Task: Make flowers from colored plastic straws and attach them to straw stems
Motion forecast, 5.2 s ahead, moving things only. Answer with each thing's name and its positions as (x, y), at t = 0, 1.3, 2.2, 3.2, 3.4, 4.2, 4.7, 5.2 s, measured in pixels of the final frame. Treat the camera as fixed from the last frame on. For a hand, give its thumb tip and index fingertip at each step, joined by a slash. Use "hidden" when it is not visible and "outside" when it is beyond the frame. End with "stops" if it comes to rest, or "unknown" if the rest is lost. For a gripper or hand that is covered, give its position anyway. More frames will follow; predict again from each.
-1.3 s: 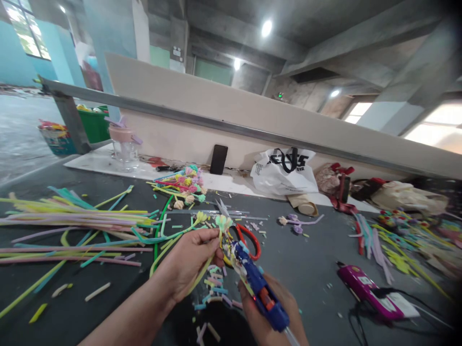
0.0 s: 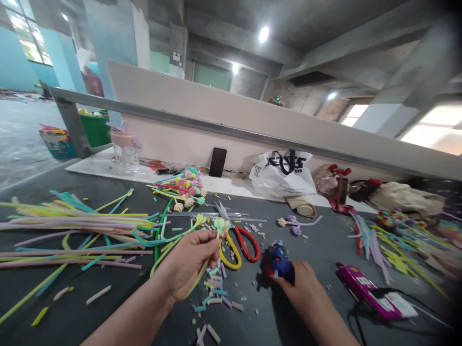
pale green straw flower with yellow-green stem: (221, 229) (234, 253) (232, 252) (229, 252) (228, 241) (232, 243) stops
blue hot glue gun: (280, 263) (287, 277) stops
left hand: (225, 241)/(225, 244) (232, 267)/(228, 279) (225, 258)/(227, 264) (220, 257)/(223, 263) (224, 245)/(220, 250) (226, 253)/(229, 257) stops
right hand: (278, 272)/(283, 271) (241, 258)/(234, 246) (238, 259)/(231, 248) (233, 256)/(227, 247) (244, 248)/(240, 234) (229, 252)/(231, 257) (229, 252)/(227, 258) (231, 253)/(227, 249)

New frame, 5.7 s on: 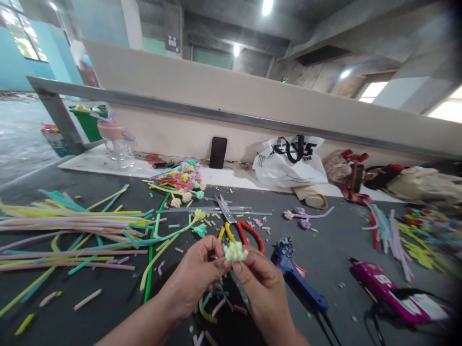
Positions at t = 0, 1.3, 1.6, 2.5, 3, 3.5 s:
pale green straw flower with yellow-green stem: (235, 253) (232, 257) (232, 259) (229, 281) (222, 286) (228, 278)
left hand: (234, 257)/(221, 260) (221, 259)/(225, 263) (222, 263)/(226, 271) (222, 263)/(228, 270) (215, 266)/(219, 279) (220, 262)/(217, 273)
right hand: (234, 263)/(230, 269) (235, 265)/(231, 273) (235, 267)/(230, 272) (232, 285)/(231, 297) (227, 291)/(227, 302) (235, 280)/(231, 291)

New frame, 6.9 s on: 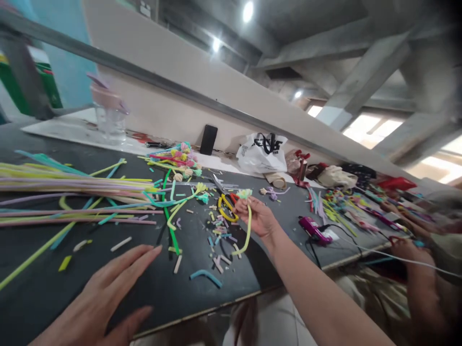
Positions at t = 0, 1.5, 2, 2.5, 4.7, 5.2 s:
pale green straw flower with yellow-green stem: (245, 197) (233, 272) (207, 226) (220, 206) (218, 207) (215, 209)
bunch of multicolored straw flowers: (177, 157) (177, 157) (177, 157) (177, 157) hidden (185, 143)
left hand: (141, 302)/(153, 254) (230, 279)/(245, 282) (204, 229)/(210, 231) (218, 212)/(227, 208) unknown
right hand: (248, 201)/(251, 206) (243, 280)/(238, 286) (211, 227)/(215, 240) (224, 210)/(221, 222) (226, 207)/(221, 219) (222, 210)/(218, 222)

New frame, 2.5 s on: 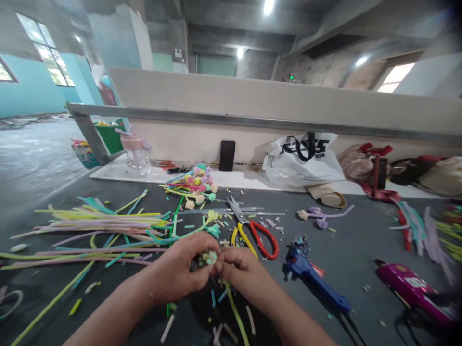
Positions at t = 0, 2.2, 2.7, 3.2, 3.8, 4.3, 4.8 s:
pale green straw flower with yellow-green stem: (211, 259) (212, 257) (211, 259) (223, 244) (221, 250) (210, 262) (209, 268)
right hand: (214, 267)/(213, 282) (218, 260)/(216, 274) (216, 263)/(214, 278) (227, 251)/(228, 256) (224, 259)/(221, 260) (214, 270)/(213, 278) (215, 268)/(218, 288)

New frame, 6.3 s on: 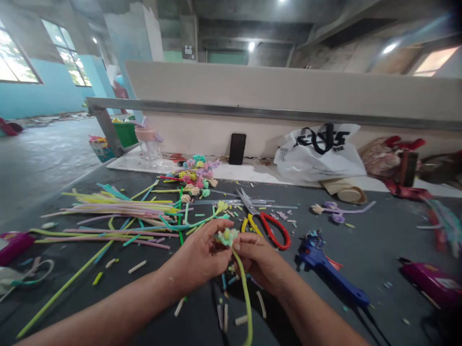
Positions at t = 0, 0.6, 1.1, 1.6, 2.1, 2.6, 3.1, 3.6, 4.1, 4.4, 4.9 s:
pale green straw flower with yellow-green stem: (229, 237) (221, 250) (218, 254) (221, 257) (229, 248) (227, 248) (221, 237) (230, 242) (224, 246) (223, 246) (227, 245)
left hand: (232, 253)/(234, 227) (216, 257)/(232, 236) (216, 260)/(229, 251) (218, 263)/(238, 247) (230, 264)/(232, 249) (229, 253)/(226, 264) (222, 241)/(222, 253) (228, 249)/(235, 263) (232, 259)/(230, 263) (227, 258)/(224, 271) (230, 251)/(226, 274)
right hand: (233, 245)/(231, 254) (225, 255)/(224, 264) (223, 254)/(222, 272) (226, 260)/(225, 272) (231, 257)/(228, 265) (227, 256)/(224, 270) (232, 239)/(232, 250) (228, 249)/(221, 236) (225, 243)/(216, 237) (221, 246)/(216, 240) (225, 249)/(218, 235)

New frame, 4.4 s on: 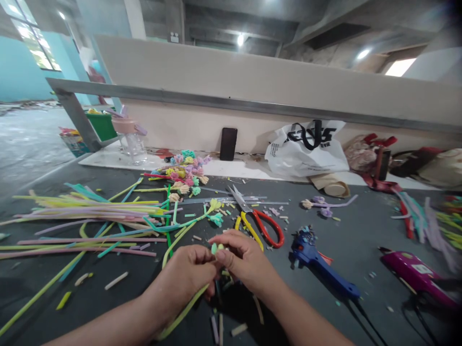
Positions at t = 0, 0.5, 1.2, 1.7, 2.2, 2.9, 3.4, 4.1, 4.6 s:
pale green straw flower with yellow-green stem: (217, 250) (222, 249) (221, 250) (221, 250) (224, 256) (219, 238) (221, 241) (225, 251) (226, 251)
blue hot glue gun: (320, 263) (320, 263) (320, 263) (320, 263) (320, 263) (329, 250) (264, 316) (262, 318) (260, 318)
left hand: (222, 262)/(218, 278) (225, 256)/(221, 282) (227, 259)/(220, 278) (222, 255)/(218, 277) (228, 266)/(221, 281) (221, 254)/(227, 257) (220, 259)/(224, 264) (224, 261)/(220, 269) (216, 266)/(219, 271)
right hand: (214, 251)/(209, 244) (219, 254)/(211, 237) (218, 252)/(213, 247) (228, 237)/(218, 230) (272, 308)/(253, 264) (328, 264)/(329, 241) (270, 334)/(265, 303) (265, 326)/(256, 302) (265, 318)/(254, 302)

